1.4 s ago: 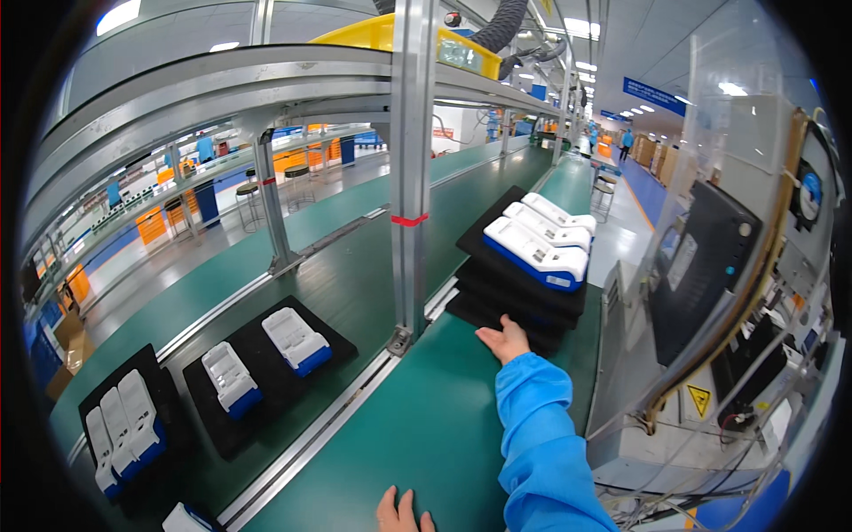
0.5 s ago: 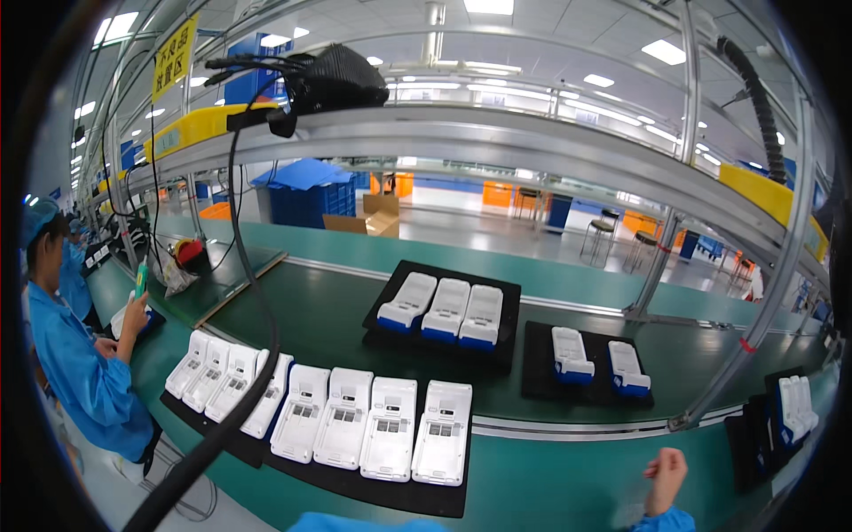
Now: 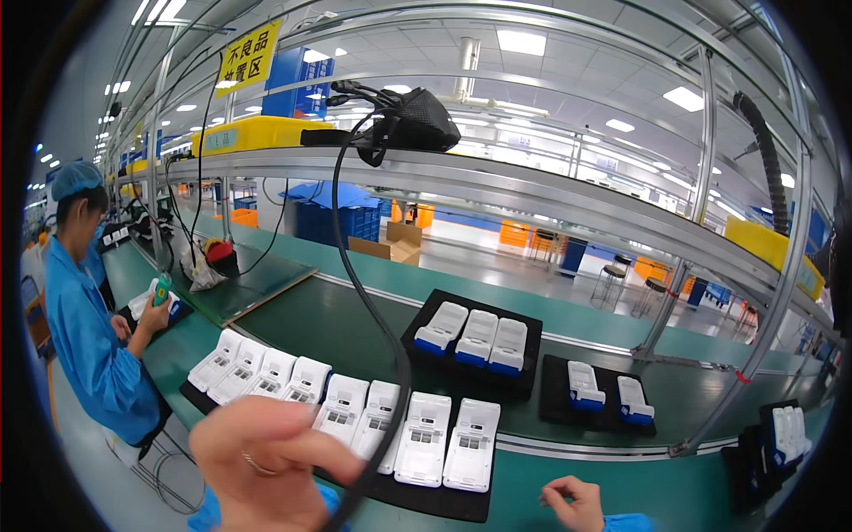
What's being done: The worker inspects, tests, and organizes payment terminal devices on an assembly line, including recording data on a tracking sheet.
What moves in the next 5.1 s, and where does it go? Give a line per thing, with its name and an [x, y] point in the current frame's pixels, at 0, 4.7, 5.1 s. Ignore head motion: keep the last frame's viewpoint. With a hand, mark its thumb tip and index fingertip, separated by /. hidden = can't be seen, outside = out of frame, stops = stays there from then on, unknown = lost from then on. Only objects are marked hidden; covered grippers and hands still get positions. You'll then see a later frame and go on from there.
black mesh pouch with cables: [415, 122] [413, 129] [444, 128]
black foam tray: [220, 403] [220, 403] [236, 416]
left hand: [191, 486]/[211, 409] [194, 243]/[189, 222] [363, 149]/[371, 152]
right hand: [552, 490]/[552, 491] [442, 141]/[446, 118] [457, 149]/[457, 143]

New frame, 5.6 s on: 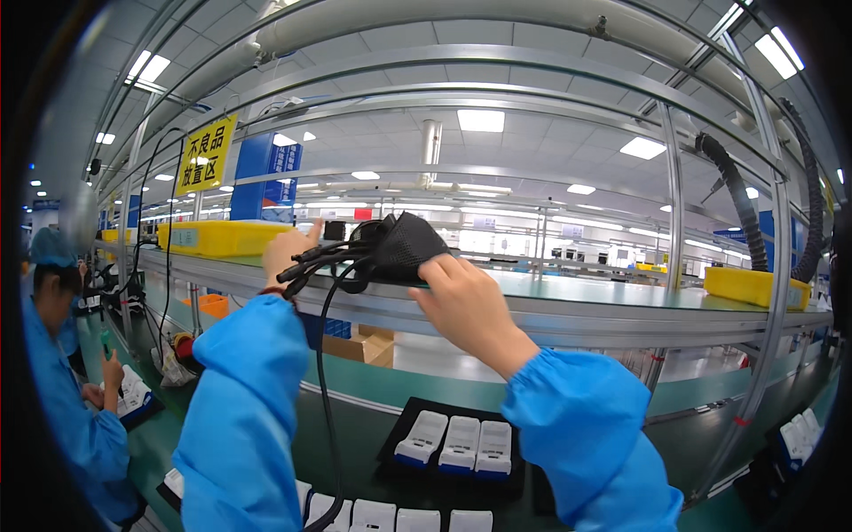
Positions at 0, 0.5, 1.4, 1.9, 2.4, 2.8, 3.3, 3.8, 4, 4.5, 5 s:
black foam tray: [232, 527] [235, 526] [268, 523] [268, 523] [223, 523] [238, 527] [400, 452] [450, 454] [447, 454] [445, 439] [445, 439]
white and blue payment terminal: [191, 464] [194, 463] [207, 460] [207, 460] [194, 462] [195, 468] [343, 392] [397, 413] [391, 410] [440, 412] [440, 412]
white and blue payment terminal: [216, 477] [219, 476] [238, 477] [224, 478] [214, 478] [220, 486] [381, 407] [433, 422] [430, 421] [479, 418] [479, 418]
white and blue payment terminal: [241, 489] [244, 487] [255, 493] [255, 493] [243, 497] [253, 495] [426, 412] [475, 426] [473, 427] [516, 418] [516, 418]
white and blue payment terminal: [275, 503] [276, 501] [284, 506] [284, 506] [274, 511] [288, 497] [471, 409] [513, 426] [511, 425] [505, 444] [631, 431]
white and blue payment terminal: [329, 515] [329, 515] outside outside outside stops
white and blue payment terminal: [374, 517] [374, 517] outside outside outside stops
white and blue payment terminal: [418, 521] [418, 521] outside outside outside stops
white and blue payment terminal: [470, 521] [470, 521] outside outside outside stops
left hand: [323, 225]/[305, 258] [200, 475]/[198, 476] outside [192, 507]/[184, 497] [160, 451]/[162, 465] [176, 473]/[179, 475] [324, 402]/[322, 402] [388, 417]/[380, 416] [381, 410]/[371, 409] [483, 429]/[484, 420] [470, 466]/[474, 462]
right hand: [422, 294]/[431, 285] outside outside outside [280, 520]/[293, 529] [293, 508]/[309, 512] [475, 422]/[472, 419] [519, 432]/[520, 427] [515, 431]/[520, 430] [538, 424]/[538, 400] [644, 435]/[656, 435]

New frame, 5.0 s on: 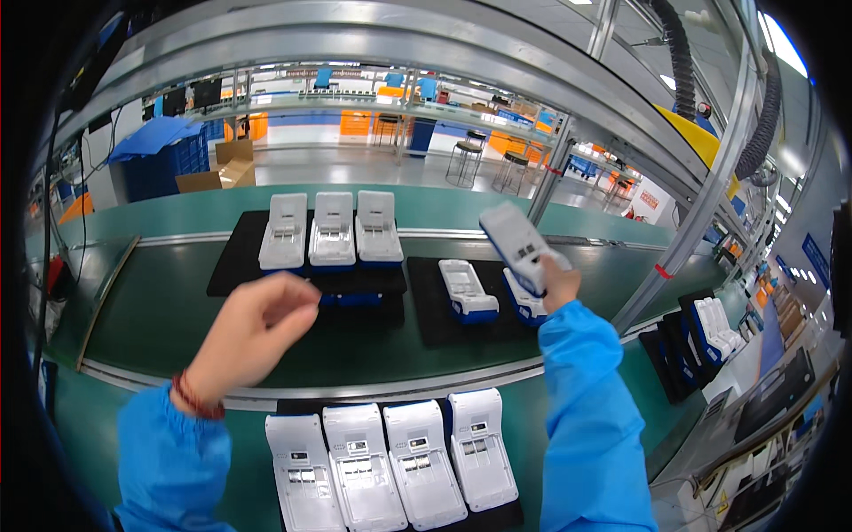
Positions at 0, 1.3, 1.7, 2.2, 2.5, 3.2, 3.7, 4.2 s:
white and blue payment terminal: [522, 249] [487, 288] stops
black foam tray: [399, 521] outside outside [344, 426] stops
white and blue payment terminal: [304, 475] [304, 474] [281, 492] [279, 477] stops
white and blue payment terminal: [362, 468] [362, 464] [335, 480] stops
white and blue payment terminal: [423, 464] [423, 459] [395, 470] stops
white and blue payment terminal: [481, 448] [477, 443] [440, 451] [409, 445] [409, 445] [430, 451] [449, 454] [448, 450]
left hand: [311, 316]/[317, 306] [274, 478]/[266, 462] [262, 496]/[257, 487] [239, 463]/[229, 444] [323, 429]/[321, 413] [263, 449]/[268, 431] [238, 453]/[252, 421] [199, 408]/[207, 400]
right hand: [541, 257]/[553, 259] [510, 438]/[511, 430] [476, 455]/[473, 439] [483, 436]/[487, 412] [384, 440]/[383, 405] [442, 424]/[443, 393] [483, 391]/[462, 397] [491, 377]/[462, 393]

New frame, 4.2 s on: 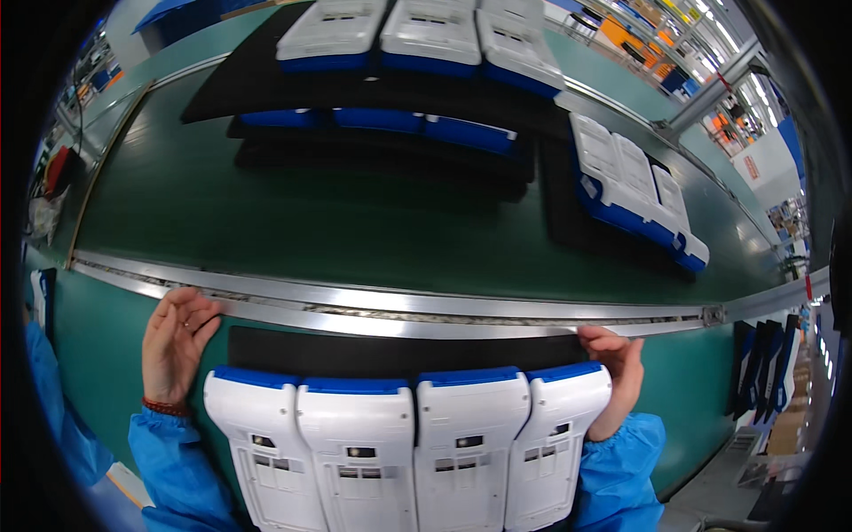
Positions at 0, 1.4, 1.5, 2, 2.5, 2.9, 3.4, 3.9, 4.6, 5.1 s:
white and blue payment terminal: [554, 447] [578, 433] [574, 433] [561, 429] [565, 441] [563, 452] [552, 465] [552, 455] [557, 444] [561, 439]
left hand: [171, 309]/[190, 288] [178, 298]/[194, 277] [177, 302]/[194, 281] [184, 297]/[205, 281] [185, 292]/[205, 277] [182, 293]/[202, 276] [190, 293]/[209, 273] [188, 291]/[204, 265] [198, 305]/[202, 260] [206, 301]/[209, 257]
right hand: [643, 341]/[594, 346] [606, 371]/[575, 354] [593, 405]/[563, 361] [585, 409]/[573, 360] [568, 411]/[570, 367] [569, 405]/[568, 364] [591, 379]/[578, 351] [620, 357]/[583, 346] [635, 323]/[597, 339] [633, 320]/[600, 337]

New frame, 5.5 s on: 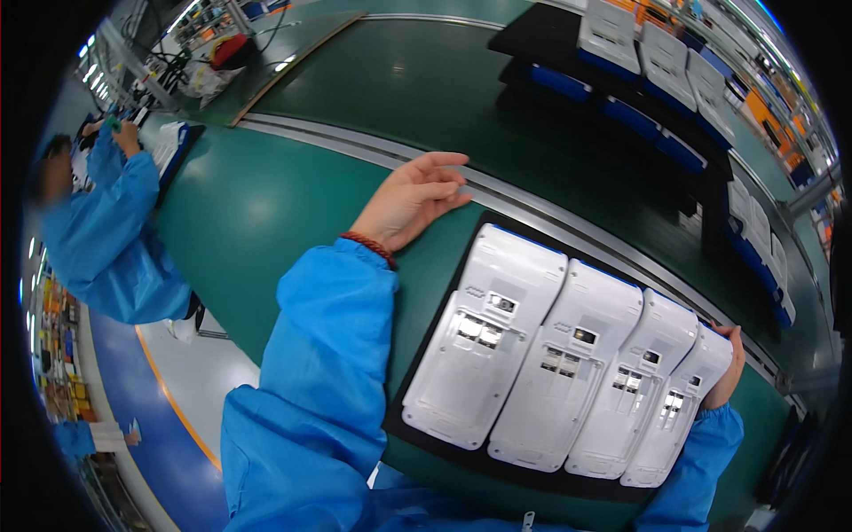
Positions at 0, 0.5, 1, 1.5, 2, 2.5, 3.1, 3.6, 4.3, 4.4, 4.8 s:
white and blue payment terminal: [678, 406] [663, 404] [650, 403] [645, 405] [674, 402] [675, 403] [665, 406] [659, 408] [661, 428] stops
left hand: [455, 184]/[464, 158] [440, 186]/[449, 154] [415, 180]/[419, 152] [409, 184]/[433, 184] [482, 289]/[499, 231] [487, 296]/[501, 234] [481, 282]/[499, 229] [536, 295]/[545, 242] [557, 315]/[563, 255] [552, 309]/[562, 250] [447, 353]/[440, 281]
right hand: [738, 325]/[715, 339] [729, 325]/[703, 328] [723, 327]/[698, 331] [703, 331]/[690, 329] [733, 329]/[713, 334] [735, 330]/[714, 337] [725, 347]/[708, 330] [703, 353]/[703, 332] [646, 347]/[668, 300] [641, 342]/[661, 296] [591, 336]/[623, 257]

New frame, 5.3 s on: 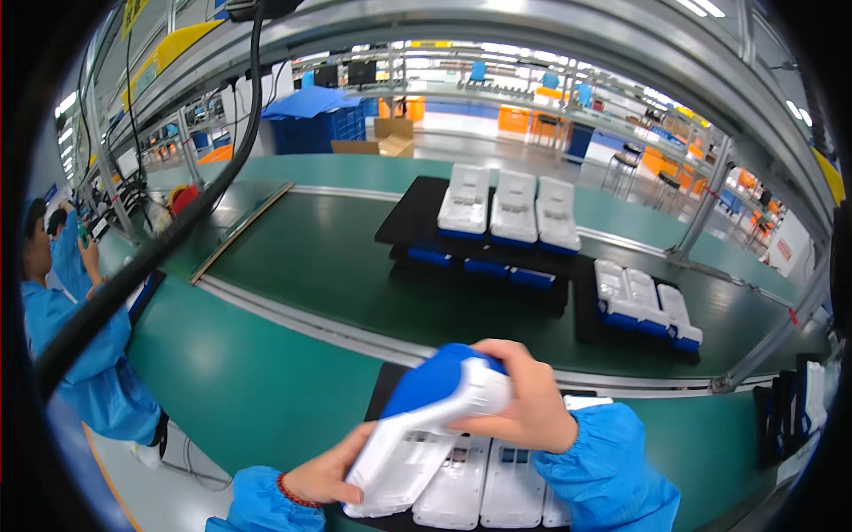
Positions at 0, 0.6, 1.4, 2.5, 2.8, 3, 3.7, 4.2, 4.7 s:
white and blue payment terminal: [423, 426] [564, 407] [545, 408] [547, 408] [545, 401] [539, 398] [506, 409] stops
left hand: [380, 492]/[390, 425] [488, 525]/[516, 399] [490, 527]/[525, 402] [480, 505]/[502, 395] [492, 488]/[505, 392] [480, 421]/[483, 380] [477, 408]/[491, 400] [475, 412]/[492, 405] [479, 413]/[492, 408]
right hand: [450, 422]/[472, 351] [576, 399]/[606, 339] [564, 387]/[593, 330] [563, 400]/[595, 348] [555, 403]/[592, 352] [547, 422]/[595, 359] [546, 432]/[573, 354] unknown

